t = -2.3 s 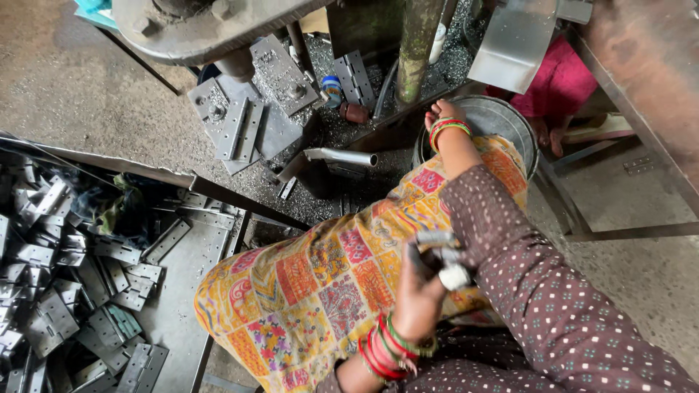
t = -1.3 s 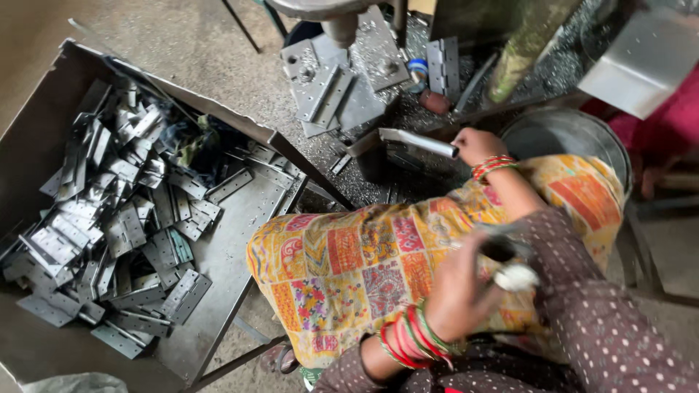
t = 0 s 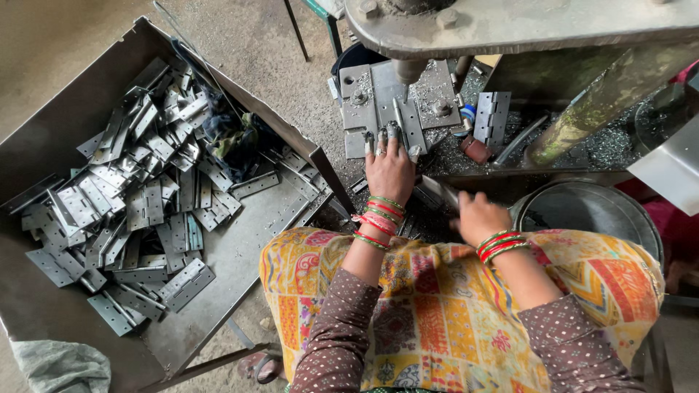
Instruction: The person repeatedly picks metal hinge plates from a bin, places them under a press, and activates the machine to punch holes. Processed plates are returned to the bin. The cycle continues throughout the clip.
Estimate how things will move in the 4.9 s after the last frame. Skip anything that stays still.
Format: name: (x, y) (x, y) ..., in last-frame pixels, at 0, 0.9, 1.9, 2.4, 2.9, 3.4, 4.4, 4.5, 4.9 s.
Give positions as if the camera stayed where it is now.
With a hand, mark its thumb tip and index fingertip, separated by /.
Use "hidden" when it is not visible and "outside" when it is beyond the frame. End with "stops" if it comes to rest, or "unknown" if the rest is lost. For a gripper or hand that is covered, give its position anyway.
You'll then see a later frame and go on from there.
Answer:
metal press lever handle: (441, 193) (441, 203) (441, 206) (438, 204) (376, 220) (392, 223) (407, 225) (411, 217) (392, 232)
steel hinge: (402, 126) (390, 102) (390, 75) hidden hidden hidden hidden hidden (388, 83)
greenish steel hinge: (192, 231) (192, 231) (192, 231) (192, 231) (192, 231) (191, 245) (204, 278) (206, 279) (212, 272)
left hand: (406, 156)/(398, 147) (396, 145)/(391, 141) (394, 115)/(390, 114) (287, 214)/(272, 193) (190, 247)/(166, 239) (213, 251)/(191, 250) (238, 286)/(207, 285) (239, 287)/(210, 285) (227, 284)/(213, 287)
right hand: (454, 229)/(467, 205) (447, 242)/(460, 208) (446, 243)/(462, 204) (437, 218)/(446, 196) (483, 192)/(492, 185) (502, 188)/(500, 187) (500, 194)/(502, 196) (501, 192)/(506, 197) (488, 194)/(492, 196)

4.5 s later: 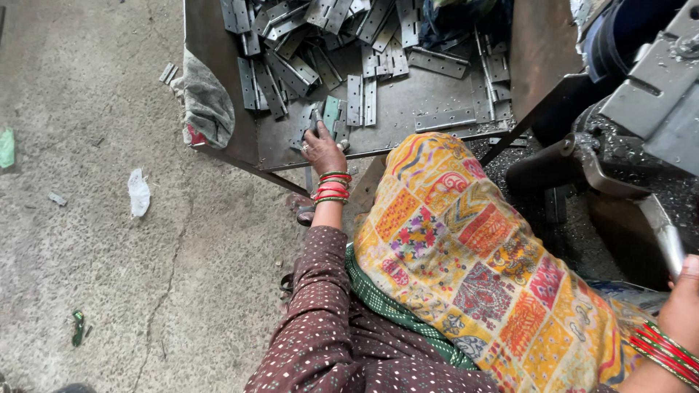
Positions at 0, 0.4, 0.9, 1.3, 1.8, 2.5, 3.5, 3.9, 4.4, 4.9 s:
metal press lever handle: (668, 240) (664, 245) (652, 241) (660, 247) (629, 239) (590, 238) (610, 235) (581, 235) (662, 250) (660, 243)
greenish steel hinge: (329, 117) (341, 116) (526, 90) outside outside (698, 114) outside outside (690, 185) (691, 124)
left hand: (337, 147)/(318, 125) (332, 136)/(321, 129) (487, 107)/(502, 92) (652, 198)/(683, 173) (638, 170)/(646, 150) (654, 145)/(651, 130) (649, 119)/(640, 121) (653, 110)/(650, 109) (621, 193)/(641, 181) (659, 166)/(689, 141)
right hand: (687, 276)/(676, 282) (684, 269)/(677, 273) (667, 260)/(670, 260) (667, 262)/(672, 262) (614, 263)/(641, 259) (564, 278)/(605, 271) (578, 273)/(623, 268) (548, 275)/(587, 263) (673, 254)/(686, 254) (670, 256)/(678, 258)

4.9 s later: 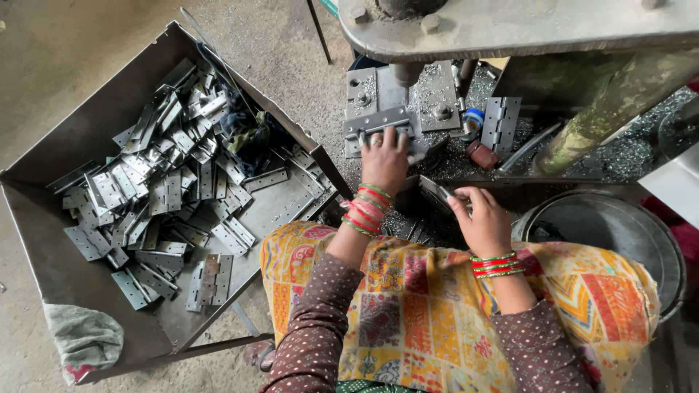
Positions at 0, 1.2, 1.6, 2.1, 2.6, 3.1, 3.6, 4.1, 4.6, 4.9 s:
metal press lever handle: (442, 193) (443, 195) (444, 211) (443, 207) (446, 201) (449, 197) (471, 190) (470, 186) (450, 191) (453, 194)
greenish steel hinge: (380, 128) (397, 126) (394, 124) (390, 107) (397, 88) (394, 87) (398, 77) stops
steel hinge: (234, 237) (234, 237) (234, 237) (234, 237) (234, 237) (234, 237) (234, 237) (243, 226) (227, 209) (323, 130)
left hand: (404, 151)/(401, 131) (407, 157)/(391, 142) (396, 158)/(389, 145) (396, 139)/(390, 133) (397, 130)/(396, 126) (392, 124)/(393, 120) (347, 166)/(342, 143) (247, 231)/(226, 228) (231, 219)/(211, 209) (321, 143)/(314, 126)
right hand: (451, 198)/(460, 194) (443, 209)/(457, 194) (448, 259)/(465, 218) (448, 253)/(465, 217) (450, 242)/(471, 213) (455, 243)/(477, 216) (475, 213)/(491, 200) (489, 200)/(497, 196) (461, 201)/(473, 198) (455, 206)/(468, 196)

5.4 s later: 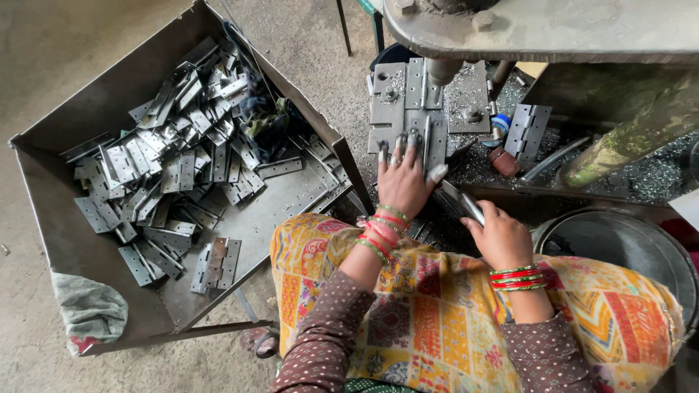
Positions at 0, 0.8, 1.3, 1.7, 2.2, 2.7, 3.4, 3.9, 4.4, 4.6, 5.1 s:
metal press lever handle: (464, 202) (455, 208) (452, 206) (449, 218) (450, 214) (451, 200) (453, 219) (468, 206) (456, 199) stops
steel hinge: (426, 140) (414, 129) (412, 111) (411, 112) (416, 93) (412, 98) (421, 87) (433, 163) (394, 123) (397, 123) (423, 124)
left hand: (440, 169)/(415, 147) (414, 157)/(410, 150) (414, 142)/(410, 137) (414, 138)/(409, 130) (429, 132)/(416, 109) (421, 148)/(411, 125) (416, 125)/(412, 123) (420, 186)/(422, 173) (418, 151)/(420, 136) (400, 133)/(375, 109) (433, 153)/(418, 141)
right hand: (464, 218)/(479, 204) (460, 247)/(482, 228) (455, 248)/(479, 223) (449, 257)/(470, 218) (448, 259)/(471, 224) (453, 233)/(474, 215) (453, 262)/(474, 231) (470, 206)/(488, 198) (468, 205)/(483, 197) (466, 207)/(481, 198) (457, 213)/(474, 201)

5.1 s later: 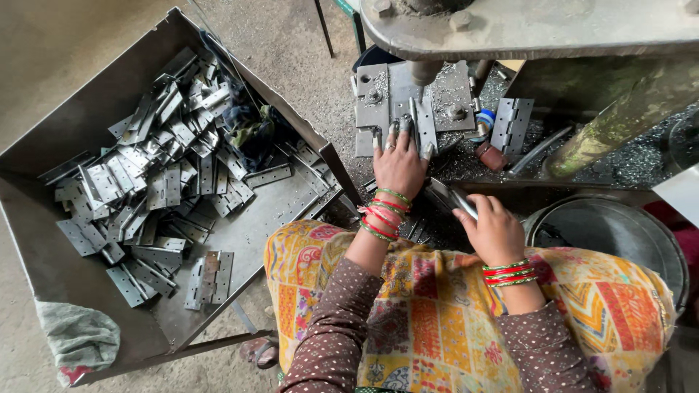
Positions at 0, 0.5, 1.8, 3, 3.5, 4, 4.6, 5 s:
metal press lever handle: (454, 198) (454, 209) (457, 198) (496, 185) (466, 196) (465, 203) (462, 202) (456, 208)
steel hinge: (415, 124) (411, 119) (409, 93) hidden (409, 77) stops
rust-stained steel hinge: (202, 279) (202, 279) (202, 279) (239, 260) (262, 180) (416, 141) (421, 126) (412, 124)
dull gray steel hinge: (223, 277) (223, 277) (223, 277) (214, 268) (208, 287) stops
left hand: (426, 152)/(410, 141) (421, 152)/(408, 141) (411, 132)/(408, 128) (237, 274)/(229, 272) (261, 188)/(253, 182) (421, 172)/(400, 139) (433, 155)/(417, 147) (415, 149)/(407, 141)
right hand: (455, 211)/(471, 197) (454, 256)/(473, 219) (461, 242)/(484, 213) (511, 208)/(519, 208) (479, 205)/(488, 199) (467, 213)/(479, 204) (465, 231)/(484, 212) (461, 247)/(482, 216)

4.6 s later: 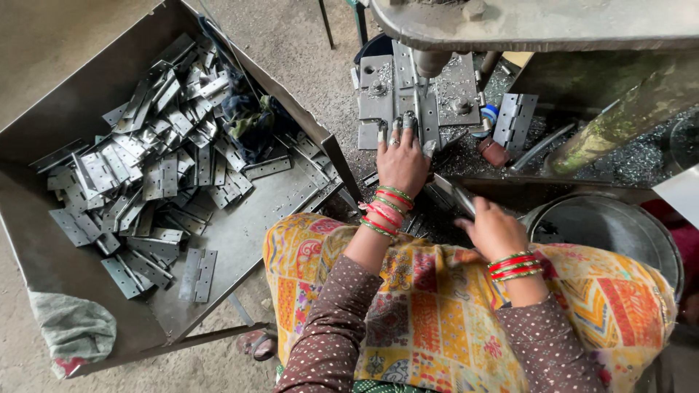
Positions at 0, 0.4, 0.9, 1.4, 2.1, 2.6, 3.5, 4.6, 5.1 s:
metal press lever handle: (457, 195) (450, 202) (449, 199) (452, 203) (448, 205) (448, 206) (459, 192) (449, 205) (449, 212)
rust-stained steel hinge: (417, 118) (407, 116) (403, 97) (406, 86) (406, 87) (409, 73) (398, 128) (411, 116) (405, 109)
left hand: (428, 148)/(413, 139) (411, 142)/(403, 133) (410, 135)/(402, 130) (410, 121)/(407, 115) (406, 128)/(404, 122) (403, 109)/(404, 107) (421, 141)/(414, 123) (419, 149)/(405, 134) (410, 138)/(401, 128)
right hand: (458, 224)/(477, 205) (454, 240)/(476, 211) (450, 245)/(471, 217) (454, 249)/(476, 223) (451, 248)/(472, 220) (451, 250)/(471, 223) (471, 196)/(485, 185) (452, 249)/(472, 215) (447, 252)/(467, 216)

